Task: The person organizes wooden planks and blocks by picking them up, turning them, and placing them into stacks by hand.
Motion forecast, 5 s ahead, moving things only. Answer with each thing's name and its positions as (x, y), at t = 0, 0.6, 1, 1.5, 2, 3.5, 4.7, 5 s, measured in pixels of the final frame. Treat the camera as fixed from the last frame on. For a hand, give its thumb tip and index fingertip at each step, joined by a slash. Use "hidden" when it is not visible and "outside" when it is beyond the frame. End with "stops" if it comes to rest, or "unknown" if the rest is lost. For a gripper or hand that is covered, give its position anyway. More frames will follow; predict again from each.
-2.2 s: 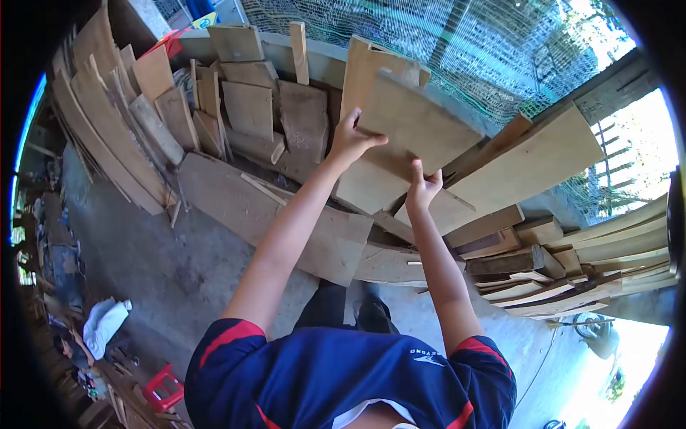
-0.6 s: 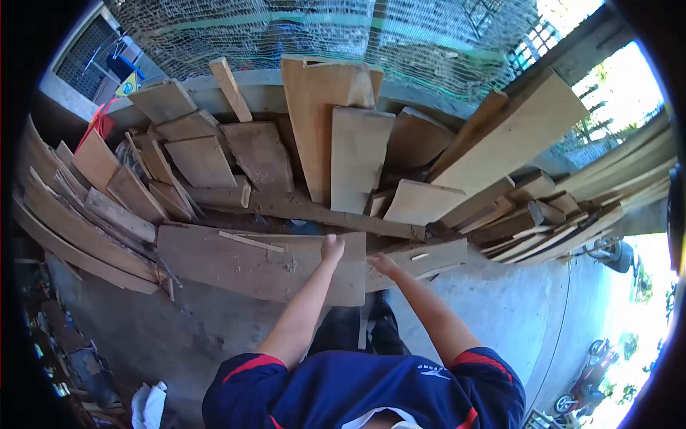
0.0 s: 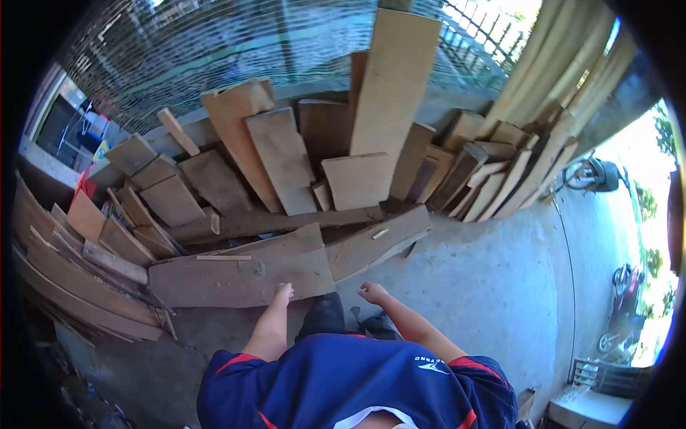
orange plank with tapered end: (506, 184) (506, 184) (506, 184) (506, 184) (506, 184) (514, 221) (460, 237) (431, 230)
left hand: (290, 283)/(292, 286) (408, 299)/(404, 297) (389, 289)/(382, 288) (458, 243)/(454, 244) (482, 219)/(480, 221) (512, 233)/(507, 235) (506, 234)/(496, 230) (465, 222)/(451, 219)
right hand: (357, 293)/(363, 288) (459, 348)/(462, 349) (448, 328)/(448, 327) (501, 281)/(501, 282) (519, 246)/(518, 247) (534, 207)/(538, 207) (550, 225)/(553, 195) (489, 214)/(478, 192)

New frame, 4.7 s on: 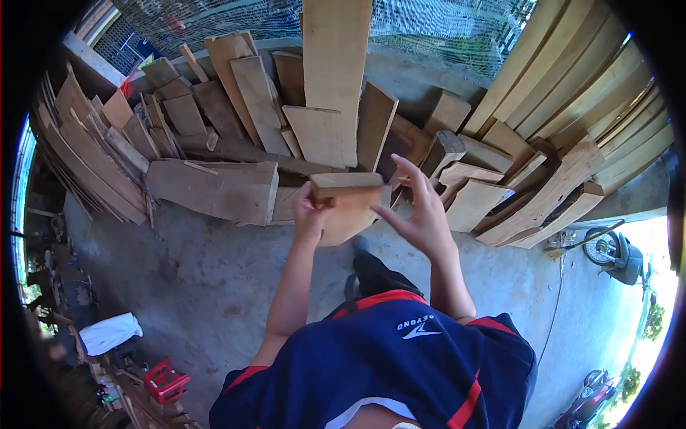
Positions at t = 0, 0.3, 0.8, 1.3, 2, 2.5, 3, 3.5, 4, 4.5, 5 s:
orange plank with tapered end: (346, 206) (320, 185) (305, 145) (265, 118) (240, 87) (220, 87) (202, 94) (204, 95) (212, 89) (218, 89) (217, 93)
left hand: (340, 200)/(325, 189) (303, 170)/(289, 162) (278, 117)/(273, 113) (220, 90)/(224, 86) (200, 64)/(200, 62) (186, 69)/(184, 66) (172, 80)/(172, 76) (187, 79)/(183, 82) (196, 69)/(195, 66) (202, 65)/(200, 68) (206, 118)/(206, 122)
right hand: (381, 206)/(401, 159) (356, 179)/(357, 153) (306, 129)/(318, 119) (250, 106)/(262, 100) (224, 80)/(236, 76) (208, 80)/(219, 76) (188, 89)/(196, 86) (221, 159)/(231, 157) (245, 207)/(249, 213) (231, 189)/(236, 193) (240, 198)/(247, 203)

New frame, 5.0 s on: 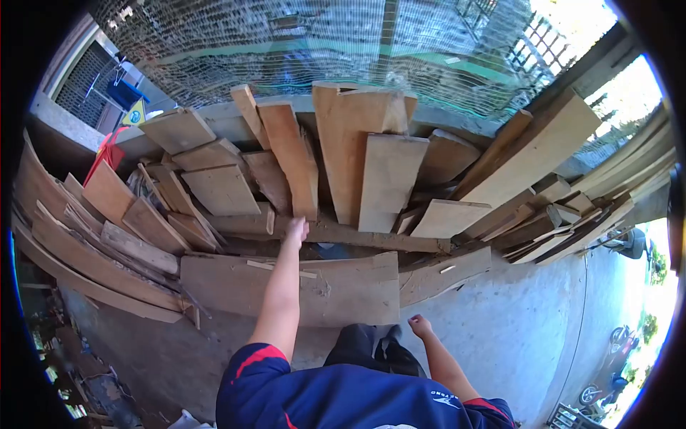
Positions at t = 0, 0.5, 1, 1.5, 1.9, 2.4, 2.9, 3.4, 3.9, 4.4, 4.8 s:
pale short board with notched corner: (542, 248) (542, 248) (542, 248) (542, 248) (542, 248) (542, 248) (542, 248) (540, 245) (540, 266) (547, 282) (535, 300)
left hand: (304, 215)/(305, 220) (375, 307)/(376, 310) (466, 323)/(463, 325) (480, 303)/(477, 306) (522, 280)/(519, 283) (531, 279)/(528, 281) (556, 266)/(554, 267) (567, 266)/(566, 267) (561, 274)/(559, 275) (577, 282)/(578, 272) (559, 316)/(559, 312)
right hand: (407, 320)/(412, 320) (427, 323)/(426, 320) (476, 362)/(474, 360) unknown

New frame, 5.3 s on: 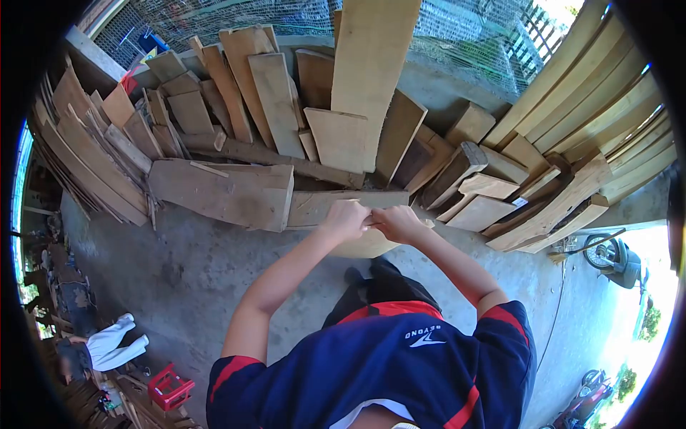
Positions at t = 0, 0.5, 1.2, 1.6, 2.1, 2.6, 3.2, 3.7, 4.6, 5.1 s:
pale short board with notched corner: (372, 235) (351, 186) (340, 158) (327, 152) (328, 139) stops
left hand: (366, 226)/(362, 218) (328, 170)/(324, 165) (319, 133)/(320, 135) (308, 128)/(312, 126) (301, 166)/(303, 154) (313, 189)/(312, 185) (350, 232)/(351, 235) (421, 252)/(420, 253) (482, 200)/(479, 195) (488, 182)/(489, 177)
right hand: (375, 226)/(378, 220) (374, 175)/(377, 169) (357, 147)/(355, 141) (340, 138)/(338, 133) (341, 118)/(343, 114) (328, 181)/(332, 179) (395, 240)/(394, 240) (446, 265)/(443, 264) (496, 209)/(496, 207) (505, 189)/(504, 177)

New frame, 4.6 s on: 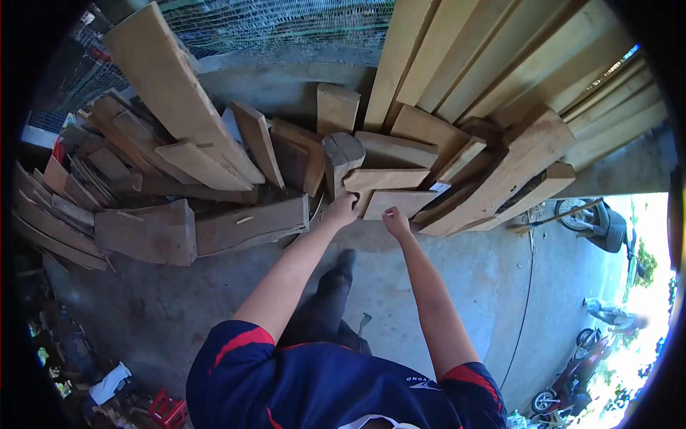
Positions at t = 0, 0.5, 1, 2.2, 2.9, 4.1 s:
irregular pinkish wood slab: (383, 180) (388, 180) (372, 203) (279, 259) (228, 253) (203, 187)
left hand: (357, 208)/(354, 201) (376, 177)/(377, 169) (358, 207)/(358, 200) (250, 284)/(242, 280) (190, 276)/(189, 273) (165, 189)/(166, 189)
right hand: (383, 214)/(387, 210) (405, 180)/(402, 164) (385, 197)/(384, 195) (284, 254)/(285, 248) (217, 257)/(219, 253) (186, 186)/(189, 180)

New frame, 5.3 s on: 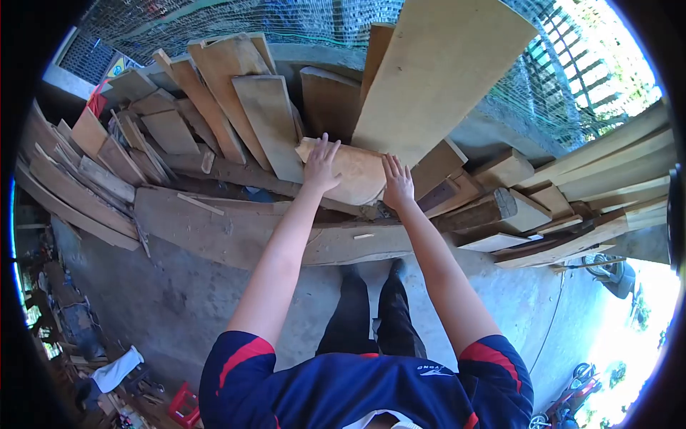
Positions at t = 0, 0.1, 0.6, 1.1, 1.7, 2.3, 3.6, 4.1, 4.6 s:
small grey-brown board: (494, 242) (494, 242) (494, 242) (494, 242) (494, 242) (494, 242) (492, 268) (505, 299) (497, 288)
left hand: (340, 175)/(339, 142) (341, 182)/(332, 151) (352, 299)/(341, 292) (430, 306)/(426, 305) (489, 311)/(485, 309) (487, 279)/(483, 279) (483, 302)/(478, 301) (494, 314)/(489, 311) (556, 403)/(558, 385)
right hand: (389, 184)/(385, 155) (391, 194)/(384, 168) (420, 309)/(424, 295) (473, 340)/(473, 337) (490, 312)/(486, 310) (510, 280)/(508, 279) (505, 277)/(503, 276) (522, 306)/(521, 305) (507, 309)/(507, 307)

